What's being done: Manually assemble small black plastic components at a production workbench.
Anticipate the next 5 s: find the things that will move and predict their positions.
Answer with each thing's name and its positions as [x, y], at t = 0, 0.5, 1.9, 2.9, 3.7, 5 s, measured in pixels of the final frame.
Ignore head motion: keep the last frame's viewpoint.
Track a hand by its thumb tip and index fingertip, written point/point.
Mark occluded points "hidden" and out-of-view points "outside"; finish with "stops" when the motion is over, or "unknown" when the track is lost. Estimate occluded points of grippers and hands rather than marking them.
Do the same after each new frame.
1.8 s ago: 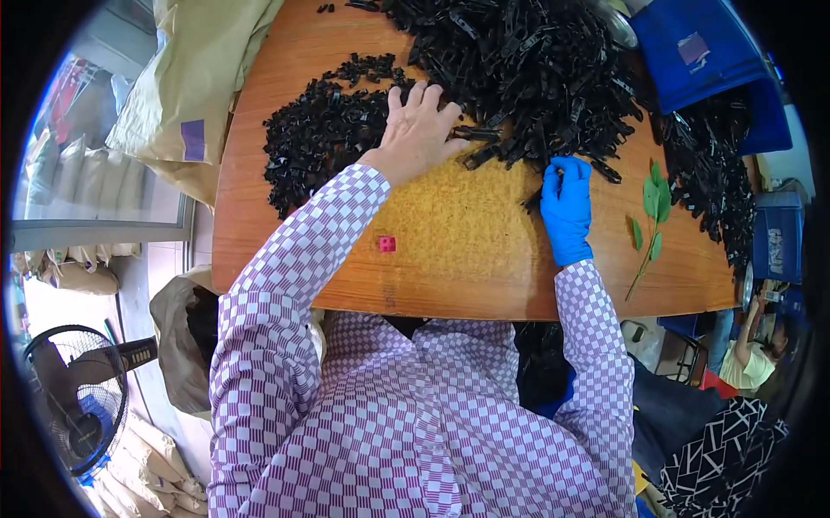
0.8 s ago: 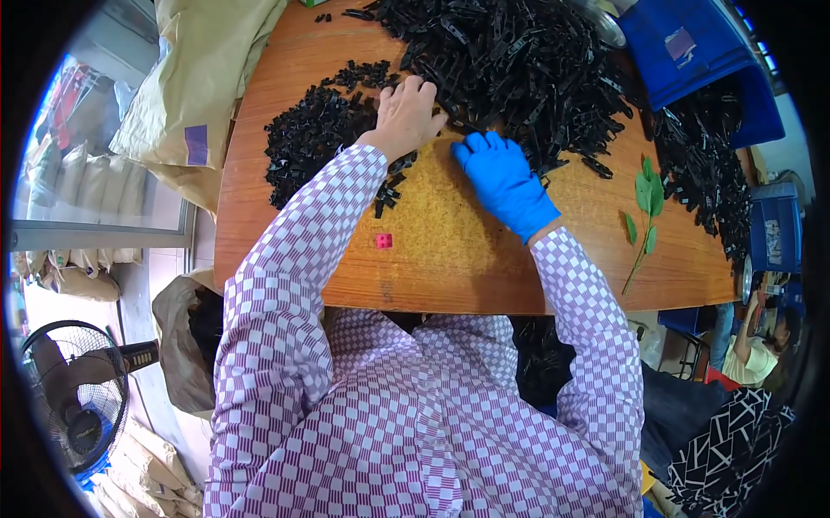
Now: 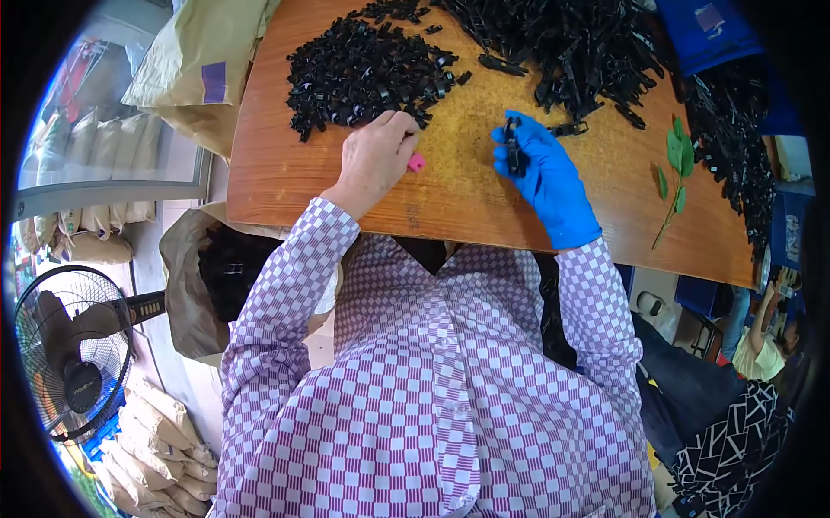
long black plastic clip: [515, 146] [463, 161] [473, 172] [450, 185] [457, 192] [399, 171]
small black plastic insert: hidden [402, 153] [434, 163] [438, 184] [430, 184] hidden
left hand: [414, 137]/[410, 134] [393, 156]/[397, 142] [432, 175]/[426, 165] [429, 192]/[425, 188] [415, 196]/[416, 189] [402, 127]/[407, 138]
right hand: [531, 127]/[515, 112] [443, 169]/[441, 146] [465, 185]/[476, 167] [472, 194]/[476, 180] [460, 209]/[460, 183] [540, 168]/[534, 122]

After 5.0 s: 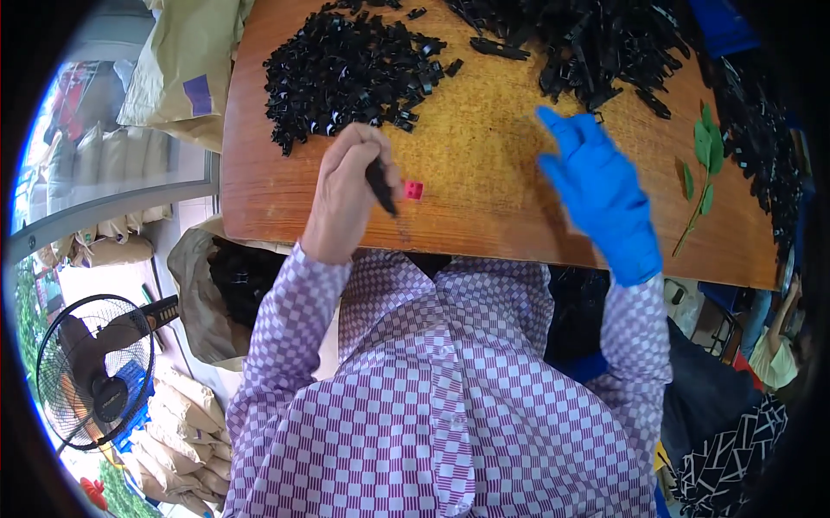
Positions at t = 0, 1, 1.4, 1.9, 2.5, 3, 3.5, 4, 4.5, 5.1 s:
long black plastic clip: [593, 118] [530, 159] [483, 178] [447, 185] [440, 191] [439, 181] [457, 220] [441, 243] hidden hidden
small black plastic insert: hidden [398, 153] [420, 184] [427, 186] [428, 191] [426, 181] [437, 213] hidden hidden hidden
left hand: [379, 137]/[389, 146] [404, 163]/[393, 153] [423, 191]/[415, 179] [425, 195]/[415, 188] [428, 200]/[415, 196] [422, 192]/[412, 185] [419, 215]/[436, 208] [423, 224]/[441, 226] [237, 249]/[235, 245] [399, 118]/[405, 109]
right hand: [546, 168]/[538, 116] [544, 176]/[537, 154] [477, 194]/[483, 168] [450, 200]/[456, 178] [466, 201]/[475, 190] [462, 195]/[467, 183] [467, 232]/[455, 176] [451, 248]/[428, 196] [640, 111]/[651, 85] [619, 145]/[621, 123]

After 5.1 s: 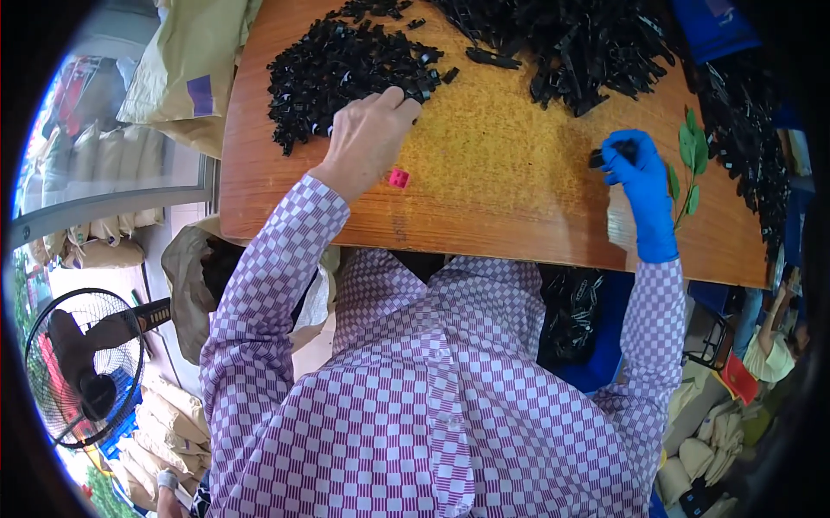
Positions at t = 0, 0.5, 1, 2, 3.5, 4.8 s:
long black plastic clip: [612, 154] [557, 179] [472, 175] [434, 182] [481, 223] hidden
small black plastic insert: hidden [403, 144] [409, 177] [421, 183] hidden hidden
left hand: [399, 123]/[406, 115] [401, 153]/[398, 145] [412, 183]/[406, 175] [412, 191]/[405, 188] [466, 209]/[482, 210] [415, 130]/[424, 121]
right hand: [608, 150]/[610, 130] [564, 192]/[560, 171] [470, 192]/[470, 165] [461, 185]/[464, 176] [473, 236]/[478, 179] [598, 138]/[596, 110]

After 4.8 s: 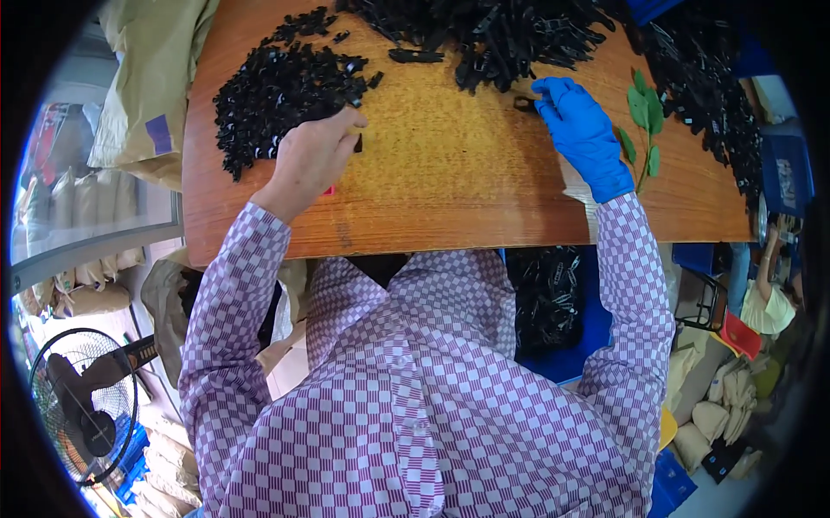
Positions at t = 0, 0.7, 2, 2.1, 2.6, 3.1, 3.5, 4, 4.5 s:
long black plastic clip: [528, 104] [504, 136] [374, 191] [377, 192] [370, 192] [368, 191] [403, 220] [393, 224] hidden
small black plastic insert: hidden [329, 158] [352, 194] [354, 195] [358, 193] [340, 190] [389, 216] hidden hidden
left hand: [350, 138]/[358, 129] [330, 167]/[329, 153] [348, 203]/[343, 201] [349, 203]/[344, 202] [356, 204]/[343, 202] [333, 209]/[328, 197] [378, 208]/[395, 208] [370, 201]/[386, 211] [224, 231]/[220, 227]
right hand: [539, 114]/[532, 86] [501, 130]/[488, 111] [379, 202]/[377, 180] [387, 201]/[388, 182] [387, 197]/[392, 188] [373, 213]/[373, 189] [414, 231]/[397, 172] [405, 242]/[378, 182] [537, 83]/[540, 59]

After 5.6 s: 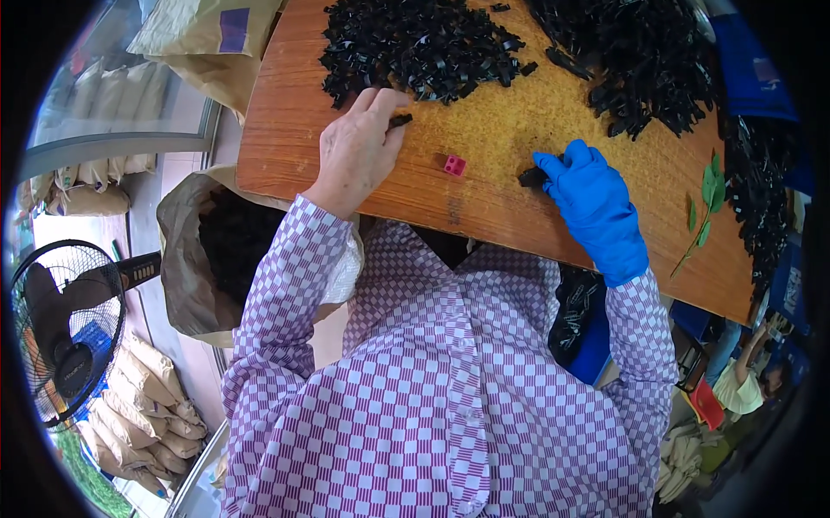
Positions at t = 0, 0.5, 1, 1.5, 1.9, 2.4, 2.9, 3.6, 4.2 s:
long black plastic clip: [533, 177] [533, 169] [504, 173] [478, 172] [477, 175] [474, 162] [492, 194] [512, 218] hidden
small black plastic insert: [399, 120] [439, 139] [453, 163] [462, 168] [464, 171] [465, 162] [478, 186] hidden hidden
left hand: [408, 121]/[400, 104] [441, 150]/[431, 137] [454, 171]/[449, 162] [450, 172]/[448, 169] [453, 177]/[449, 173] [457, 173]/[452, 168] [461, 200]/[467, 188] [510, 198]/[521, 205] [405, 95]/[408, 91]
right hand: [556, 186]/[545, 156] [533, 188]/[539, 160] [500, 190]/[505, 161] [482, 188]/[484, 157] [499, 186]/[508, 178] [498, 170]/[507, 163] [495, 211]/[498, 180] [508, 231]/[523, 174] [612, 133]/[608, 116]

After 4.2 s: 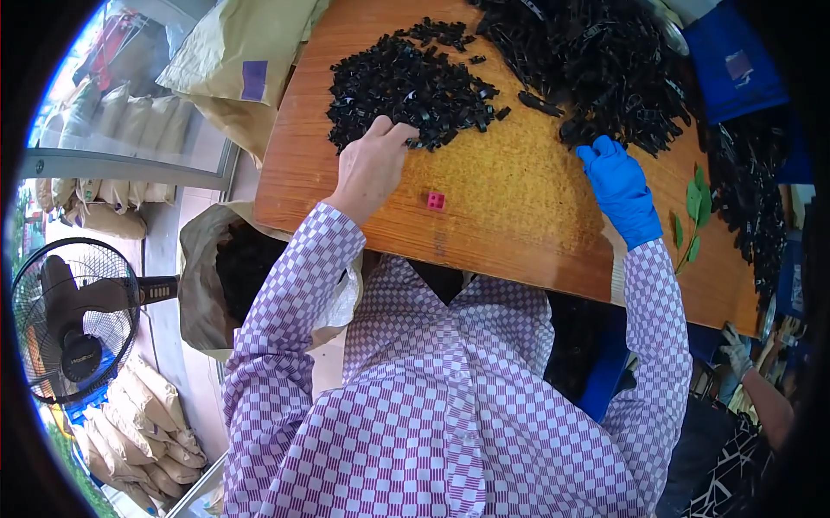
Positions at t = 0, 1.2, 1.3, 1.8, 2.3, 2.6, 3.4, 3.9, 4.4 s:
long black plastic clip: hidden [541, 211] [539, 209] [496, 214] [468, 213] [466, 212] [458, 208] [496, 238] [492, 250]
small black plastic insert: hidden [420, 188] [439, 197] [442, 203] [454, 209] [454, 211] [452, 206] [486, 230] hidden
left hand: [400, 145]/[403, 141] [426, 194]/[413, 182] [444, 204]/[428, 190] [441, 211]/[433, 203] [443, 216]/[438, 212] [444, 219]/[438, 214] [445, 215]/[437, 209] [475, 233]/[479, 226] [491, 233]/[495, 245]
right hand: [592, 164]/[587, 149] [534, 216]/[544, 199] [531, 219]/[543, 200] [490, 228]/[497, 202] [467, 229]/[470, 204] [469, 227]/[482, 214] [471, 217]/[482, 212] [487, 254]/[500, 208] [491, 265]/[501, 215]

